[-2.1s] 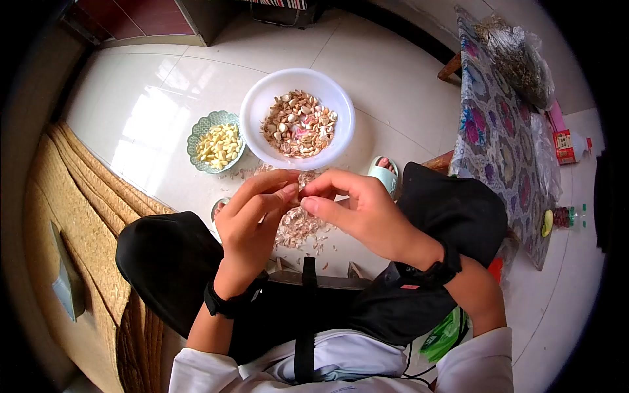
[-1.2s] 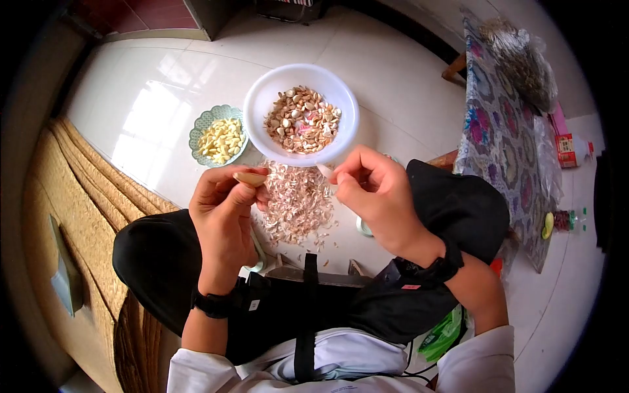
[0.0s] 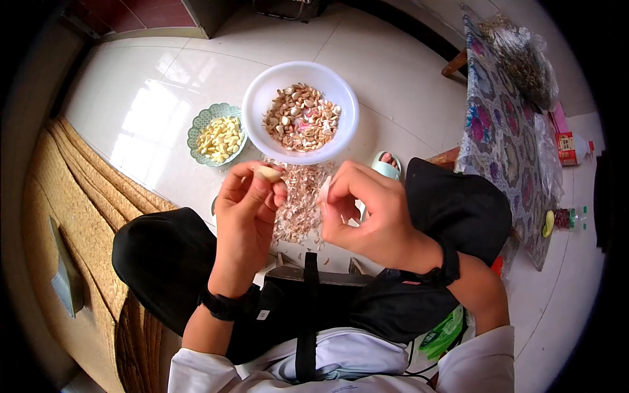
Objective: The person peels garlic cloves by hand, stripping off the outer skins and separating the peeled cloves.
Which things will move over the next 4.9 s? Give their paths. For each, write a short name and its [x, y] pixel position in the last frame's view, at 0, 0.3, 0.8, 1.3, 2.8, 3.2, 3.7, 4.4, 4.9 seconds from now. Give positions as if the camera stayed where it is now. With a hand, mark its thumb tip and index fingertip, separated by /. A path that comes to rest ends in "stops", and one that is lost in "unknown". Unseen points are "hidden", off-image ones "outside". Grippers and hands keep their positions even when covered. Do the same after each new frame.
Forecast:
garlic clove: [267, 174] [278, 181] [305, 189] [303, 200] [264, 175] [288, 195] [303, 202] [315, 198] [272, 178]
left hand: [258, 176]/[264, 160] [274, 186]/[273, 165] [300, 206]/[301, 185] [297, 204]/[299, 188] [250, 178]/[257, 151] [289, 205]/[283, 183] [293, 207]/[302, 182] [301, 204]/[310, 184] [263, 176]/[267, 167]
right hand: [323, 208]/[336, 205] [320, 240]/[327, 228] [316, 190]/[311, 177] [312, 196]/[306, 185] [319, 194]/[314, 175] [316, 219]/[311, 209] [315, 208]/[317, 204] [320, 203]/[322, 196] [322, 187]/[322, 187]

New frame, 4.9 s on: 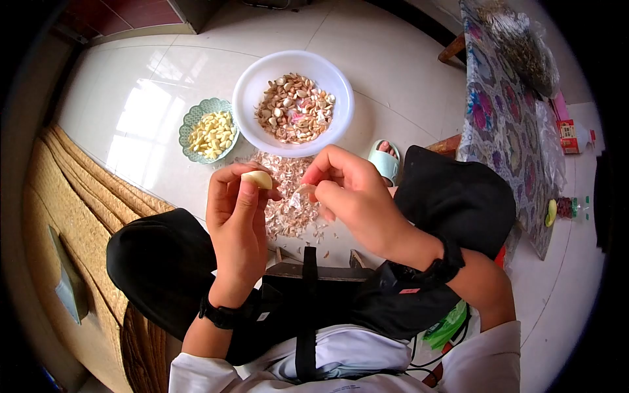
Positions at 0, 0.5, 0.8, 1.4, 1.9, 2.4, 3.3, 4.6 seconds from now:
garlic clove: [257, 180] [244, 174] [257, 189] hidden hidden hidden hidden hidden
left hand: [246, 178]/[252, 168] [238, 176]/[244, 176] [247, 188]/[252, 186] [247, 172]/[241, 136] [300, 217]/[293, 211] [298, 228]/[301, 211] [336, 202]/[335, 186] [359, 203]/[355, 191]
right hand: [312, 187]/[312, 187] [307, 231]/[309, 224] [301, 249]/[300, 239] [263, 228]/[263, 221] [302, 135]/[300, 135] [306, 110]/[302, 108] [304, 99]/[302, 97] [296, 90]/[294, 84]

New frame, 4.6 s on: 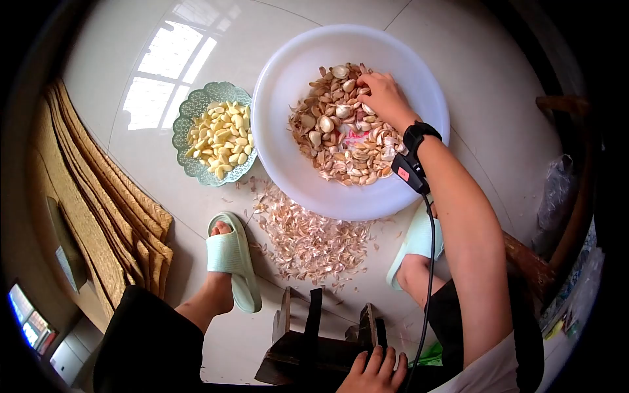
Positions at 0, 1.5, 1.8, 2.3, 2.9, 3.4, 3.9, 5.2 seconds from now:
plump garlic clove: [364, 91] hidden hidden outside outside outside outside outside

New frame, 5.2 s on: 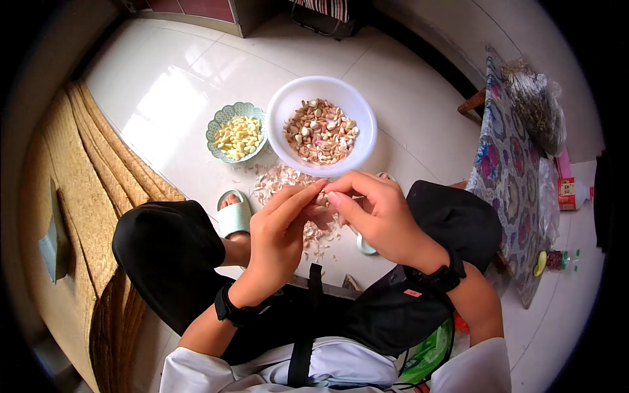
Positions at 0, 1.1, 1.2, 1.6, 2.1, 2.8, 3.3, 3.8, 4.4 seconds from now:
plump garlic clove: [322, 197] [301, 158] [311, 166] [339, 196] [345, 206] [351, 207] [310, 174] [330, 205] [336, 207]
left hand: [308, 206]/[322, 183] [305, 158]/[309, 138] [315, 174]/[317, 148] [338, 204]/[338, 186] [338, 213]/[339, 201] [337, 209]/[344, 205] [308, 176]/[311, 162] [318, 215]/[330, 192] [330, 212]/[336, 192]
right hand: [333, 199]/[331, 199] [345, 227]/[346, 225] [345, 237]/[351, 233] [349, 239]/[356, 230] [359, 208]/[354, 206] [355, 218]/[365, 210] [349, 230]/[356, 226] [341, 206]/[341, 197] [351, 211]/[360, 206]

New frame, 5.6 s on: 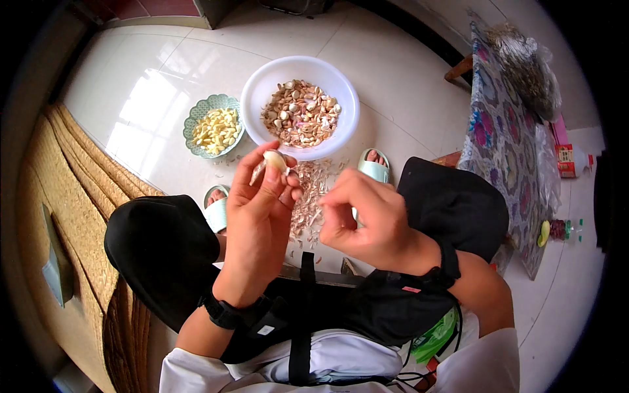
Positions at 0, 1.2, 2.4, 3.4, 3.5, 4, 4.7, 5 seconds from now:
plump garlic clove: [275, 161] [309, 202] [280, 193] [299, 197] [290, 188] [280, 178] [299, 195] [288, 196]
left hand: [276, 168]/[279, 144] [291, 206]/[305, 189] [282, 207]/[283, 182] [288, 205]/[297, 183] [283, 192]/[291, 177] [276, 187]/[282, 164] [283, 202]/[299, 180] [286, 200]/[293, 180]
right hand: [326, 212]/[335, 204] [318, 205]/[330, 203] [307, 223]/[308, 218] [313, 204]/[318, 205] [313, 201]/[319, 199] [300, 216]/[310, 209] [308, 194]/[308, 199] [321, 190]/[325, 188]

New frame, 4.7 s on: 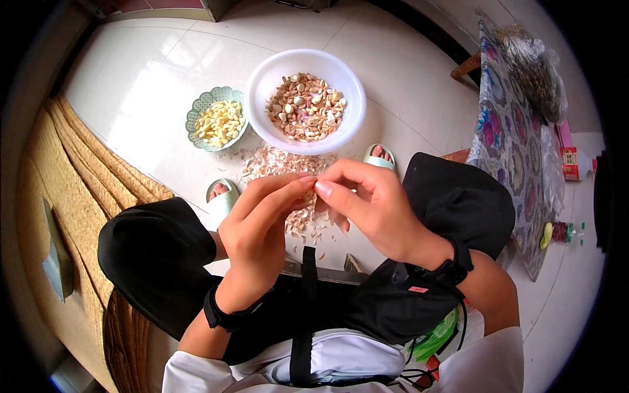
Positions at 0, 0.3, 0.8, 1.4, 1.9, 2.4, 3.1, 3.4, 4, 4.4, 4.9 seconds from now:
plump garlic clove: [309, 192] [298, 193] [274, 182] [305, 202] [312, 227] [304, 222] [275, 207] [271, 200] [265, 192] [273, 198] [283, 192]
left hand: [291, 199]/[310, 176] [295, 198]/[303, 176] [260, 177]/[270, 165] [302, 203]/[299, 198] [307, 225]/[302, 225] [299, 219]/[290, 226] [276, 212]/[277, 193] [270, 209]/[263, 177] [255, 199]/[256, 180] [267, 201]/[268, 189] [277, 197]/[272, 178]
right hand: [319, 191]/[318, 196] [332, 187]/[335, 185] [310, 218]/[308, 201] [318, 212]/[314, 199] [336, 233]/[327, 231] [317, 229]/[321, 223] [291, 207]/[294, 207] [290, 201]/[289, 201] [276, 204]/[272, 180] [291, 203]/[275, 186] [305, 198]/[296, 182]

